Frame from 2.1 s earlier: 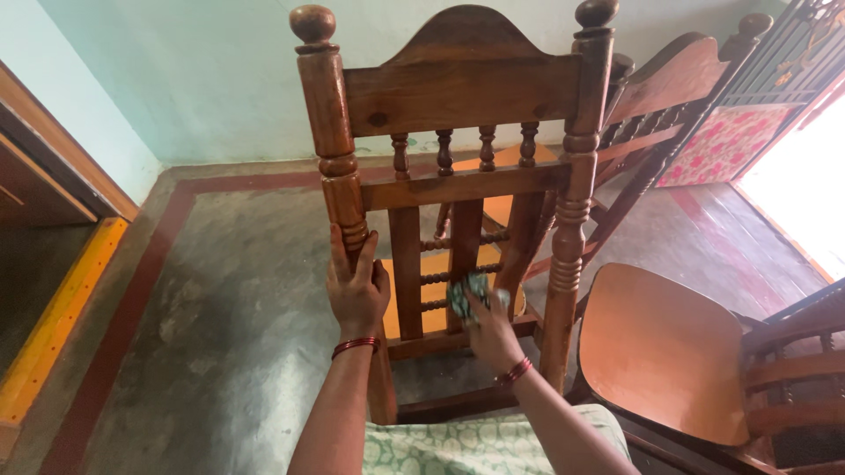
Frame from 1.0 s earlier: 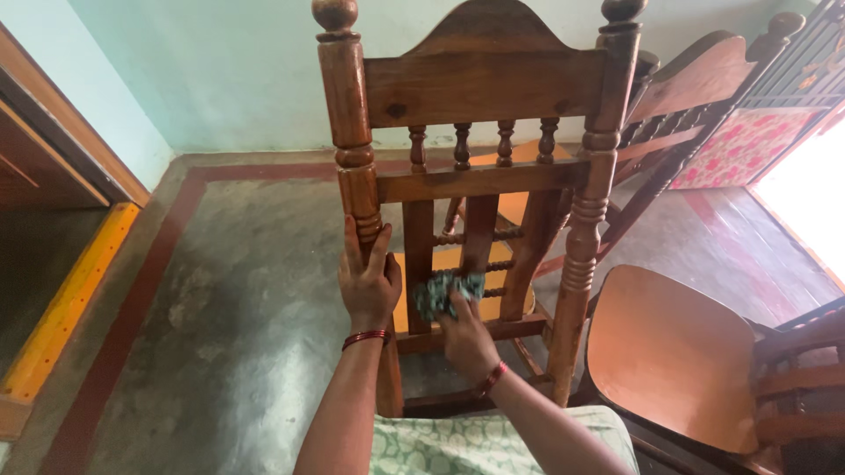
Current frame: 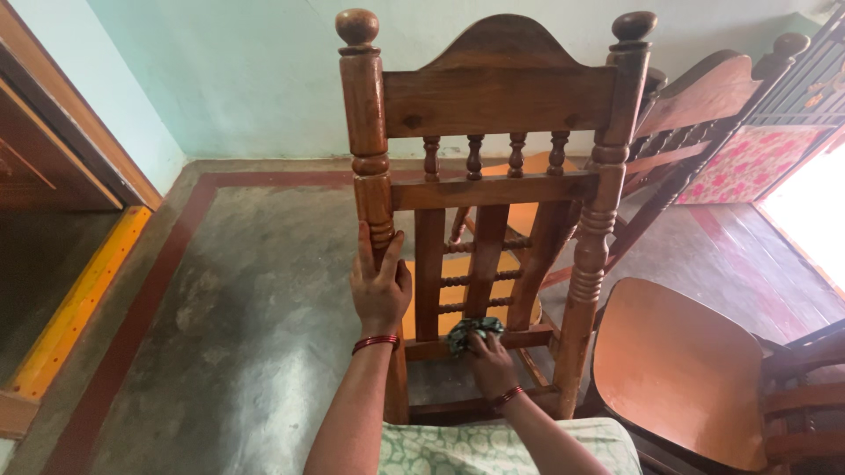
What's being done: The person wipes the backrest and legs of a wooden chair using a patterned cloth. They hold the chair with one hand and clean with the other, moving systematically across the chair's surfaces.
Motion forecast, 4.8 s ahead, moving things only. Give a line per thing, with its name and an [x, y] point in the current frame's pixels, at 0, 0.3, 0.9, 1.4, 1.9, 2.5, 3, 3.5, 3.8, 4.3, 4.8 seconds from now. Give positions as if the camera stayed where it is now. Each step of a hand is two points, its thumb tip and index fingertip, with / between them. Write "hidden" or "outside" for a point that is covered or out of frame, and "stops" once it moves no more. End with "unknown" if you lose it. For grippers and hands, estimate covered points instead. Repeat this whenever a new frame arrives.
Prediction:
green patterned cloth: [474, 332] [517, 326] [531, 331] [441, 372] [545, 371] [530, 383] [560, 330] [568, 350] [567, 361] [609, 144] [592, 235]
right hand: [475, 359]/[465, 348] [513, 356]/[500, 345] [522, 357]/[514, 332] [445, 400]/[427, 386] [527, 403]/[526, 387] [519, 404]/[514, 376] [554, 359]/[563, 325] [559, 375]/[565, 343] [566, 382]/[579, 348] [587, 165]/[613, 121] [571, 248]/[594, 219]

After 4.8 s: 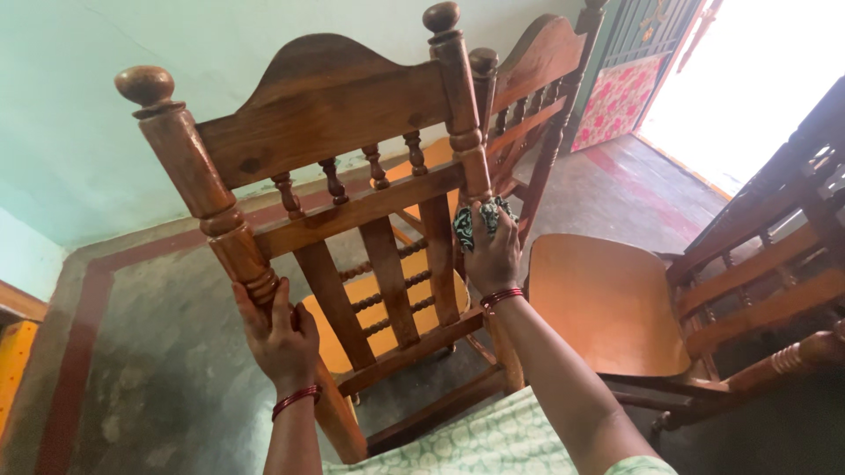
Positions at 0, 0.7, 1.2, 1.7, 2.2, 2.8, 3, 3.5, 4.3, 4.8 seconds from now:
green patterned cloth: [478, 220] [506, 336] [516, 306] [488, 264] [496, 283] [507, 365] [508, 371] [473, 219] [333, 76] [456, 143]
right hand: [466, 237]/[473, 206] [494, 353]/[507, 320] [509, 303]/[540, 285] [470, 267]/[504, 233] [478, 279]/[489, 255] [493, 359]/[514, 334] [495, 363]/[513, 344] [477, 235]/[486, 192] [331, 99]/[312, 32] [459, 166]/[459, 114]

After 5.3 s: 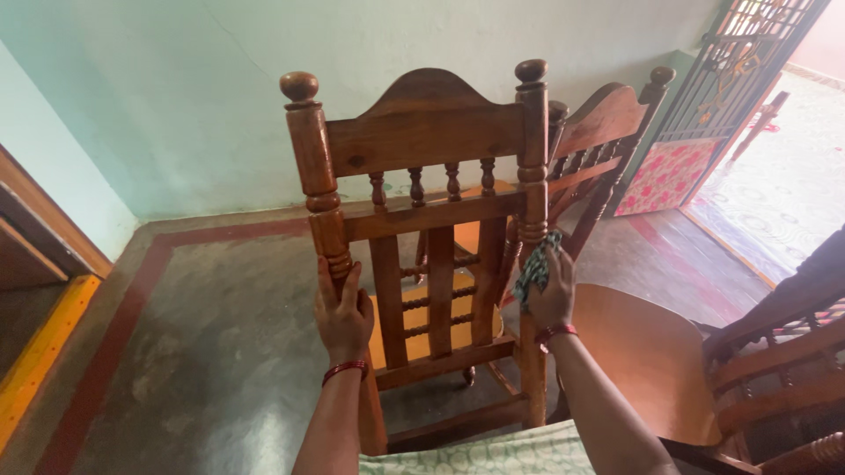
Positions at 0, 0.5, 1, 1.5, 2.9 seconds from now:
green patterned cloth: [536, 265] [381, 197] [493, 202] [373, 227] [442, 304]
right hand: [536, 280]/[549, 243] [367, 237]/[363, 189] [480, 235]/[481, 194] [376, 264]/[364, 229] [435, 330]/[426, 300]

